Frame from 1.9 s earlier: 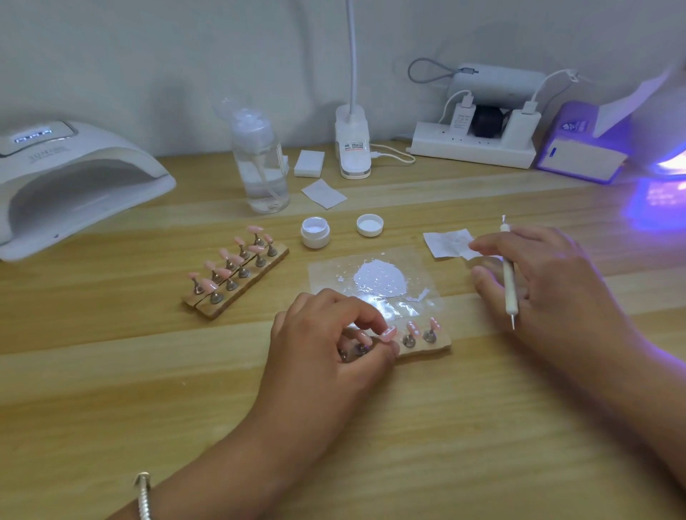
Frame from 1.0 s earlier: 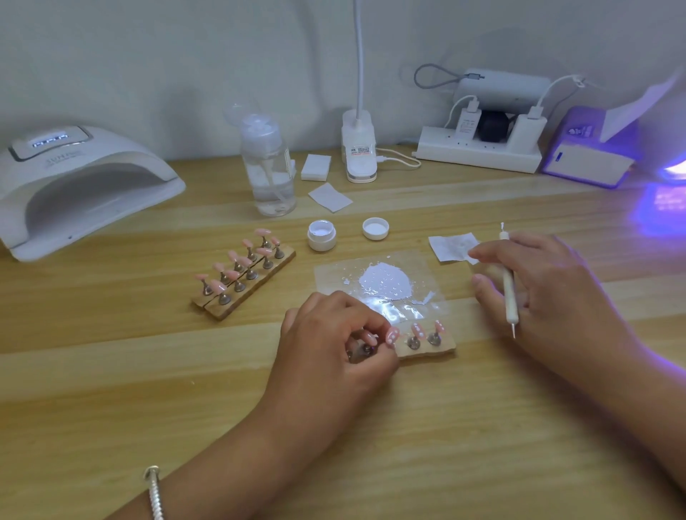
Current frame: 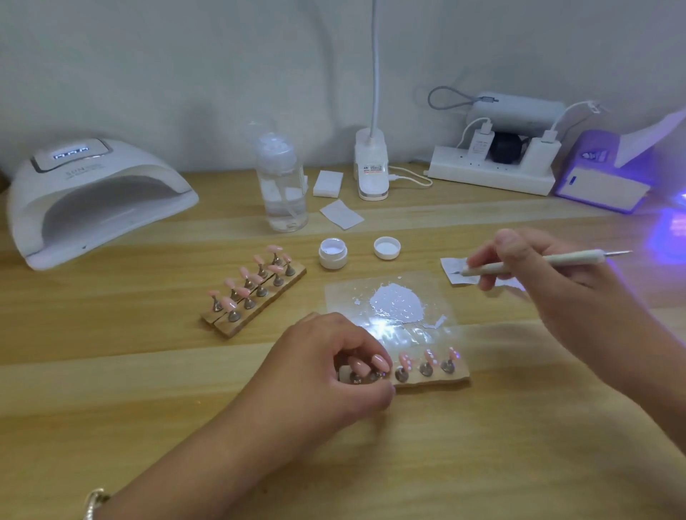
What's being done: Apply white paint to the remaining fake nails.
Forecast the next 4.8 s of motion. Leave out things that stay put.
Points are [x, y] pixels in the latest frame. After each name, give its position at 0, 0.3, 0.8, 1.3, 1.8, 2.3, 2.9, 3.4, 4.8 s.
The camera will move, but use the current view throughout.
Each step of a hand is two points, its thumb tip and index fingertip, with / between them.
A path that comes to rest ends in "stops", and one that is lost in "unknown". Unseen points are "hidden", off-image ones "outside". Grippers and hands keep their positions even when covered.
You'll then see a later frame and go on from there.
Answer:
white dotting tool: [541, 263] [450, 257] [463, 273] [464, 271] [461, 270] [461, 270] [456, 262] [454, 263] [475, 257]
pink fake nail on metal stand: [379, 366] [380, 365] [379, 365] [387, 375] [362, 316] [356, 317] [360, 317] stops
left hand: [392, 389]/[395, 377] [392, 380]/[402, 378] [376, 368]/[387, 373] [380, 365]/[385, 371] [371, 330]/[377, 318] [361, 321]/[373, 322] [362, 323]/[374, 325] [365, 325]/[377, 326] [366, 319]/[378, 323]
right hand: [490, 229]/[470, 266] [413, 235]/[413, 283] [418, 252]/[421, 290] [422, 248]/[421, 285] [419, 249]/[424, 286] [425, 245]/[424, 288] [418, 248]/[422, 284] [415, 248]/[420, 286] [442, 229]/[429, 265]

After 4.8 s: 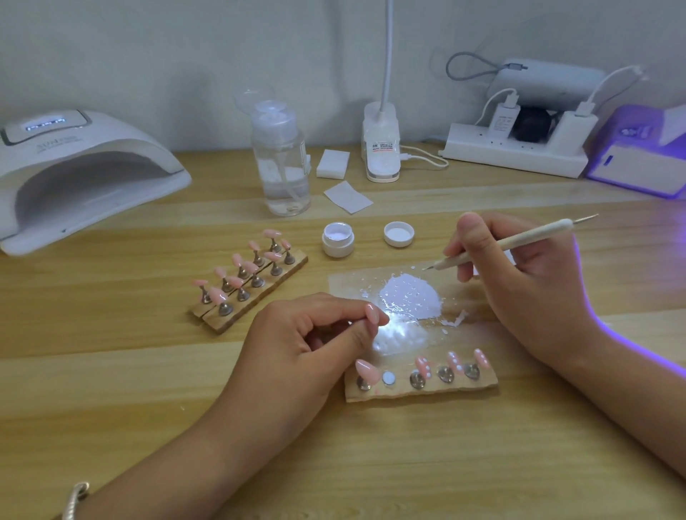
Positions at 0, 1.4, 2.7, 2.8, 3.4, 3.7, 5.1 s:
white dotting tool: [508, 242] [531, 279] [528, 276] [529, 276] [534, 275] [530, 276] [540, 261]
pink fake nail on metal stand: [372, 315] [398, 326] [396, 326] stops
left hand: [378, 315]/[391, 320] [399, 324]/[426, 330] [398, 326]/[424, 330] [399, 325]/[425, 332] [395, 322]/[417, 325] [395, 325]/[422, 326] [391, 323]/[409, 324]
right hand: [469, 210]/[452, 252] [411, 241]/[428, 307] [406, 240]/[430, 305] [402, 240]/[430, 305] [397, 242]/[425, 305] [397, 248]/[421, 308] [405, 228]/[437, 294]

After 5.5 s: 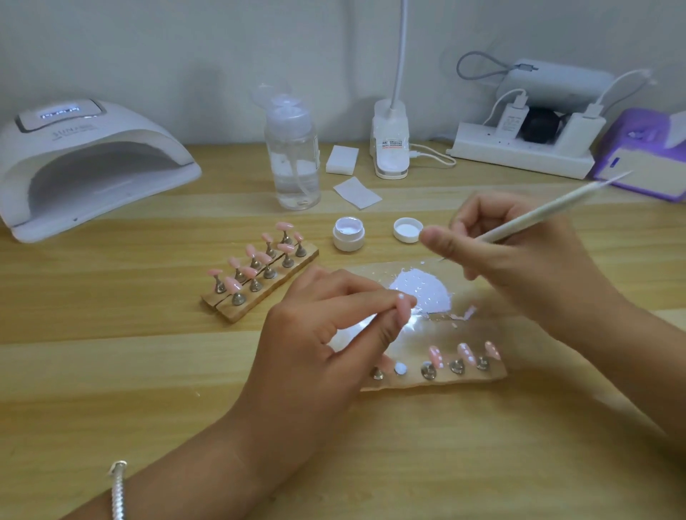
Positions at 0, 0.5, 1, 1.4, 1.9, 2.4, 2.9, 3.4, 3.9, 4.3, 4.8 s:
white dotting tool: [527, 220] [478, 241] [528, 215] [557, 256] [540, 266] [536, 267] [533, 267] [573, 208] [480, 243] [491, 234] [567, 265]
left hand: [407, 305]/[423, 307] [397, 302]/[407, 307] [406, 309]/[416, 319] [413, 317]/[423, 317] [411, 316]/[431, 308] [408, 317]/[427, 311] [411, 316]/[431, 310] [409, 311]/[422, 317] [402, 302]/[414, 316] [406, 309]/[419, 318] [410, 314]/[423, 316]
right hand: [421, 225]/[459, 249] [434, 228]/[436, 274] [447, 195]/[431, 236] [431, 230]/[452, 286] [418, 246]/[432, 294] [415, 248]/[429, 295] [413, 253]/[427, 296] [462, 179]/[487, 235] [430, 224]/[431, 272] [446, 207]/[436, 261] [447, 224]/[454, 286]

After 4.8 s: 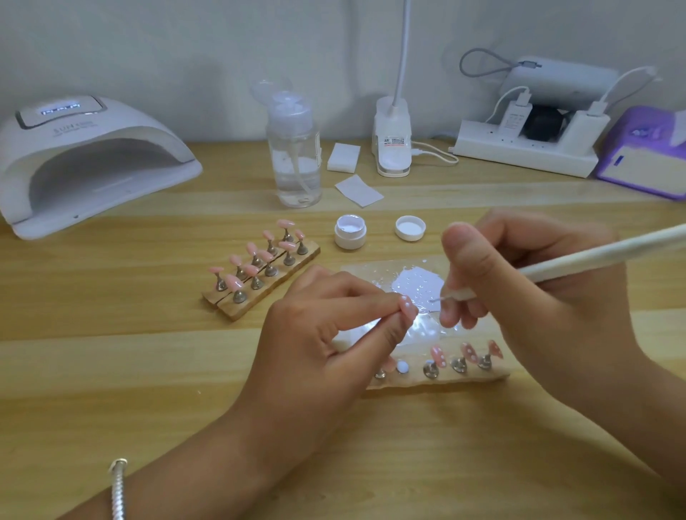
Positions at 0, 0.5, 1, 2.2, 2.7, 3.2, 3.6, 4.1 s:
white dotting tool: [573, 263] [554, 278] [546, 280] [575, 244] [587, 186] [555, 233] [549, 238] [505, 273]
pink fake nail on metal stand: [408, 308] [409, 308] [408, 308] [408, 305] [404, 300] [404, 300] [402, 302] [398, 296]
small crumpled white wipe: hidden hidden hidden hidden [547, 263] [552, 273] [482, 253] [421, 304]
left hand: [413, 312]/[426, 314] [413, 316]/[432, 314] [413, 316]/[434, 311] [411, 310]/[422, 310] [418, 305]/[426, 306] [417, 307]/[430, 305] [409, 308]/[422, 297] [406, 294]/[422, 281]
right hand: [452, 221]/[458, 284] [429, 246]/[431, 296] [424, 249]/[428, 297] [468, 203]/[473, 264] [524, 167]/[521, 200] [539, 261]/[529, 248] [468, 258]/[467, 241] [410, 296]/[417, 264]

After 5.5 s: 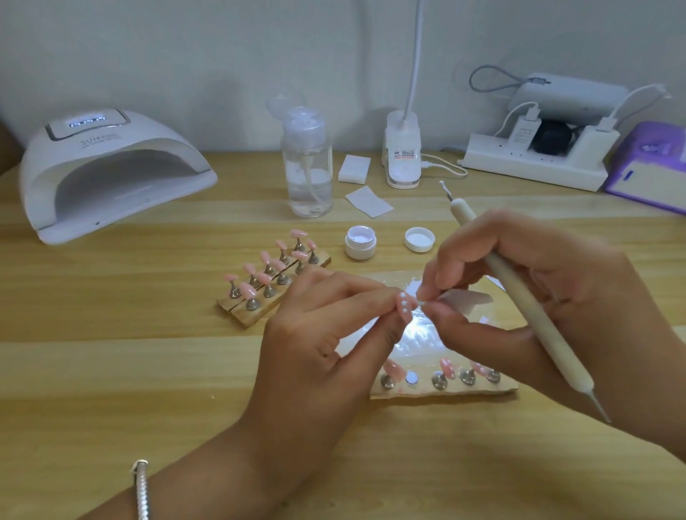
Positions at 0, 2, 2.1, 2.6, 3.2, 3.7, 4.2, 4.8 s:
white dotting tool: hidden [544, 251] [558, 220] [566, 234] [566, 233] [543, 246] [540, 250] [589, 233]
pink fake nail on metal stand: [405, 307] [418, 319] [427, 330] [435, 365] [431, 372] [427, 370] stops
small crumpled white wipe: hidden [495, 262] [524, 235] hidden hidden hidden hidden [614, 263]
left hand: [404, 301]/[419, 300] [418, 319]/[424, 322] [421, 332]/[430, 335] [436, 380]/[444, 373] [439, 388]/[432, 383] [428, 385]/[432, 381] [404, 389]/[410, 371] [396, 372]/[410, 374]

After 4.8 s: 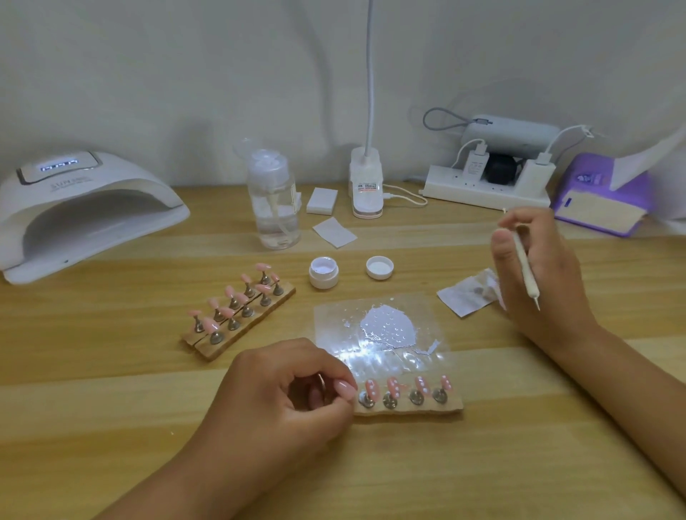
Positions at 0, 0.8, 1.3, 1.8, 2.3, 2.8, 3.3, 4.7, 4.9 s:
white dotting tool: [522, 261] [540, 254] [499, 261] [449, 296] [448, 296] [458, 290] [474, 272] [464, 332] [464, 333]
pink fake nail on metal stand: [345, 390] [353, 403] [346, 365] [348, 364] [346, 363] [347, 365] [343, 356] [366, 376] [366, 375]
left hand: [348, 399]/[358, 400] [351, 405]/[364, 418] [361, 382]/[353, 380] [355, 378]/[358, 374] [354, 378]/[356, 374] [355, 379]/[355, 373] [357, 369]/[355, 362] [378, 380]/[375, 379] [378, 382]/[378, 381]
right hand: [501, 229]/[498, 224] [522, 218]/[523, 219] [456, 241]/[446, 285] [414, 277]/[404, 311] [414, 275]/[403, 310] [429, 264]/[413, 302] [440, 245]/[408, 267] [370, 293]/[391, 350] [370, 295]/[391, 349]

